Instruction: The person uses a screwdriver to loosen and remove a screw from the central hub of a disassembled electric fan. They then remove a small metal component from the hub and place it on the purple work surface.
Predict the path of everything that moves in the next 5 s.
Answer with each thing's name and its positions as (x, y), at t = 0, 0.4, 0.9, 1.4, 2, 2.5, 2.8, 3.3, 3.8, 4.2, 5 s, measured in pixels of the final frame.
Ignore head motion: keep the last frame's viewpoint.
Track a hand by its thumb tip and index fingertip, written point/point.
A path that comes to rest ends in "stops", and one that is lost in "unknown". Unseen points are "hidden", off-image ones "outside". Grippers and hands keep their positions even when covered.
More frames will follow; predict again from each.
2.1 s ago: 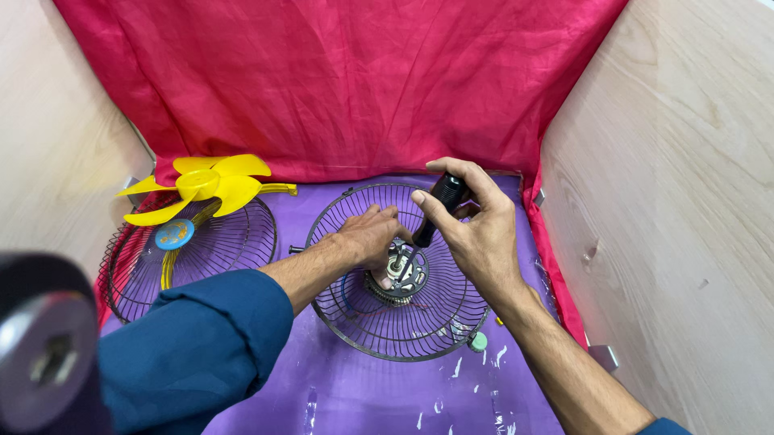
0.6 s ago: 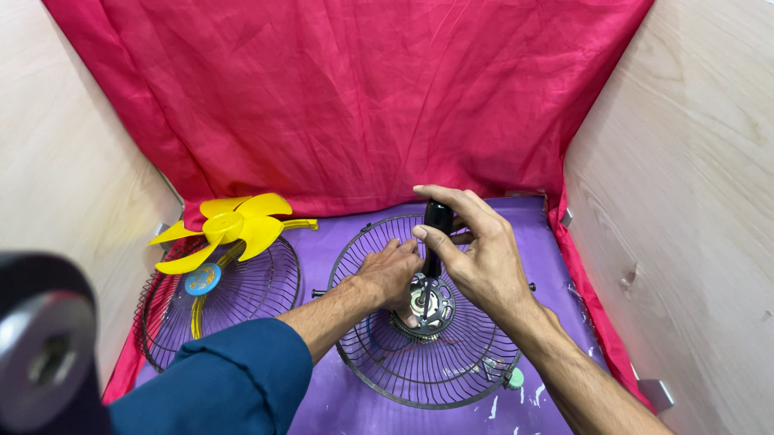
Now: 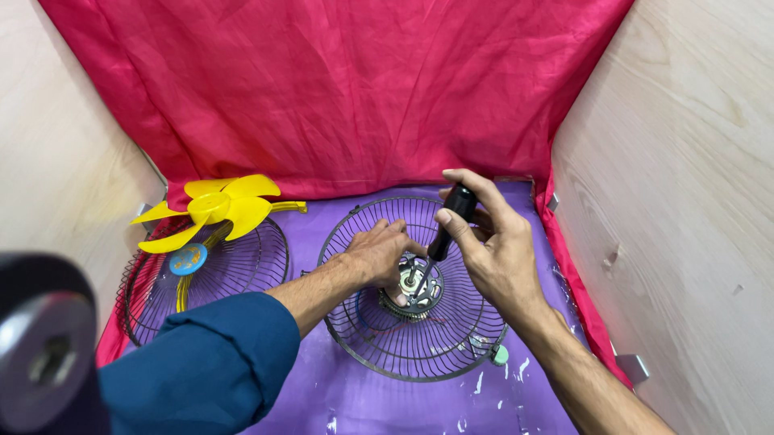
black-handled screwdriver: (444, 237) (438, 252) (436, 255) (440, 268) (445, 257) (440, 266) (446, 250) (437, 252) (437, 249) (439, 245) (449, 253)
right hand: (439, 214)/(448, 172) (426, 232)/(435, 189) (417, 238)/(430, 188) (442, 194)/(444, 215) (486, 152)/(460, 210) (420, 190)/(440, 248) (467, 145)/(445, 187) (434, 158)/(426, 197) (438, 192)/(400, 182) (465, 168)/(443, 178) (496, 155)/(463, 190)

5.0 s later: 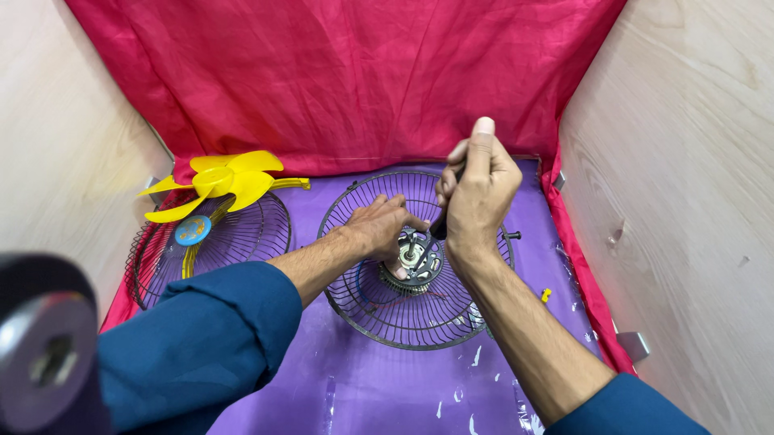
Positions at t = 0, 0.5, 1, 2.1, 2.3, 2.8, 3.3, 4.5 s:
right hand: (488, 120)/(456, 157) (418, 174)/(388, 173) (443, 143)/(423, 138) (403, 154)/(375, 163) (446, 130)/(430, 124) (396, 169)/(365, 153) (419, 135)/(402, 135) (406, 146)/(382, 142)

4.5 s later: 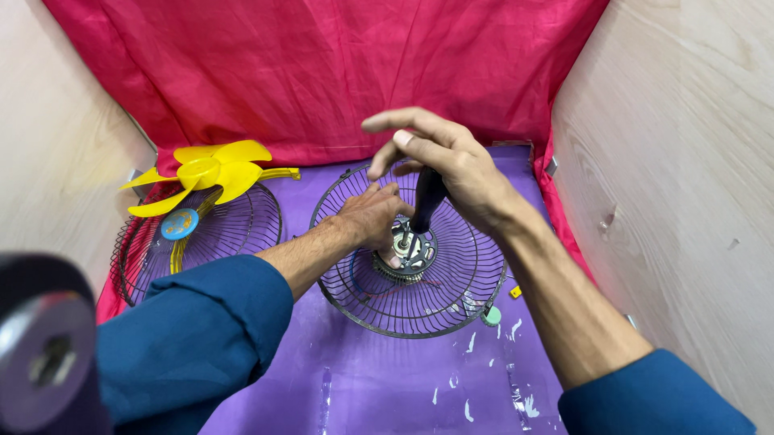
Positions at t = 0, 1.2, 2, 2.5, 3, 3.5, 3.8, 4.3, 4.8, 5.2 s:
black-handled screwdriver: (424, 211) (426, 204) (429, 198) (426, 200) (427, 203) (438, 197) (435, 201) (424, 209) (432, 199) (420, 205)
right hand: (402, 131)/(377, 128) (403, 128)/(378, 132) (440, 110)/(402, 107) (423, 128)/(389, 118) (427, 118)/(408, 110) (473, 104)/(450, 102) (469, 116)/(447, 111) (462, 119)/(436, 110) (434, 131)/(396, 117) (427, 124)/(402, 120)

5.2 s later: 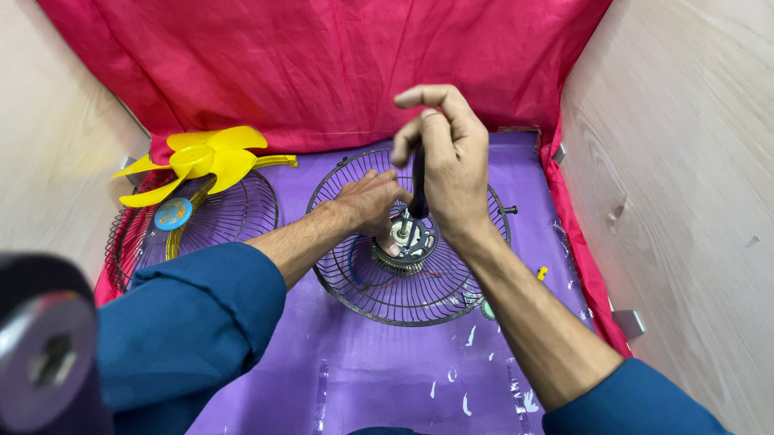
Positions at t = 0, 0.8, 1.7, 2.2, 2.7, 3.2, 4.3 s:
right hand: (427, 111)/(401, 106) (396, 121)/(368, 125) (441, 85)/(411, 118) (395, 114)/(372, 121) (410, 118)/(370, 95) (426, 98)/(402, 97) (393, 108)/(378, 120)

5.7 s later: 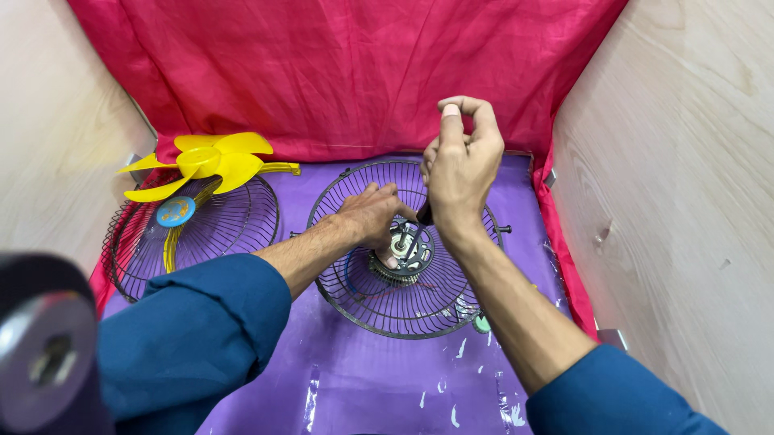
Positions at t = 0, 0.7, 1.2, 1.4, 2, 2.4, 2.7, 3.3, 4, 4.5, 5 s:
right hand: (453, 108)/(442, 109) (456, 102)/(436, 118) (407, 148)/(382, 167) (451, 115)/(431, 118) (425, 117)/(403, 138) (422, 129)/(390, 107) (410, 141)/(371, 146) (397, 139)/(364, 139) (410, 144)/(382, 159) (443, 106)/(424, 119) (437, 106)/(424, 129)

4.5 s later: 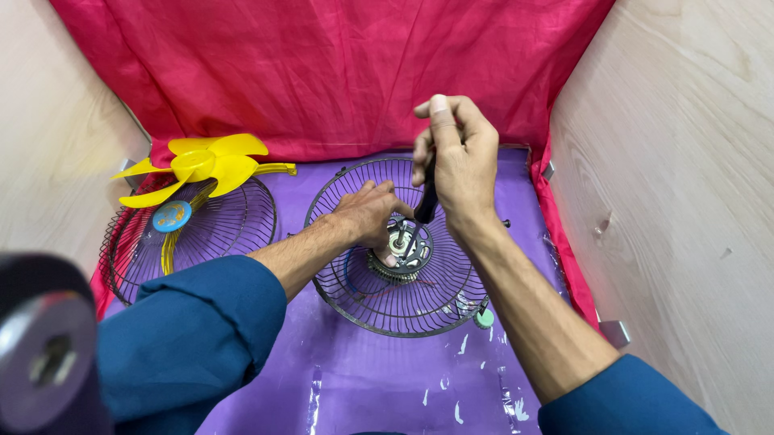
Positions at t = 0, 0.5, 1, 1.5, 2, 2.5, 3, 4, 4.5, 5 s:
black-handled screwdriver: (428, 202) (424, 203) (430, 206) (423, 204) (415, 212) (423, 214) (425, 197) (421, 194) (421, 204) (429, 201)
left hand: (387, 270)/(414, 220) (388, 270)/(412, 219) (389, 269)/(412, 219) (388, 272)/(412, 220) (389, 269)/(414, 214) (394, 266)/(415, 181) (389, 268)/(413, 217) stops
right hand: (438, 100)/(419, 114) (431, 101)/(419, 124) (406, 157)/(370, 174) (413, 115)/(386, 134) (448, 100)/(428, 145) (408, 154)/(376, 177) (430, 100)/(395, 118) (426, 122)/(393, 86) (423, 127)/(390, 122) (450, 99)/(435, 87)

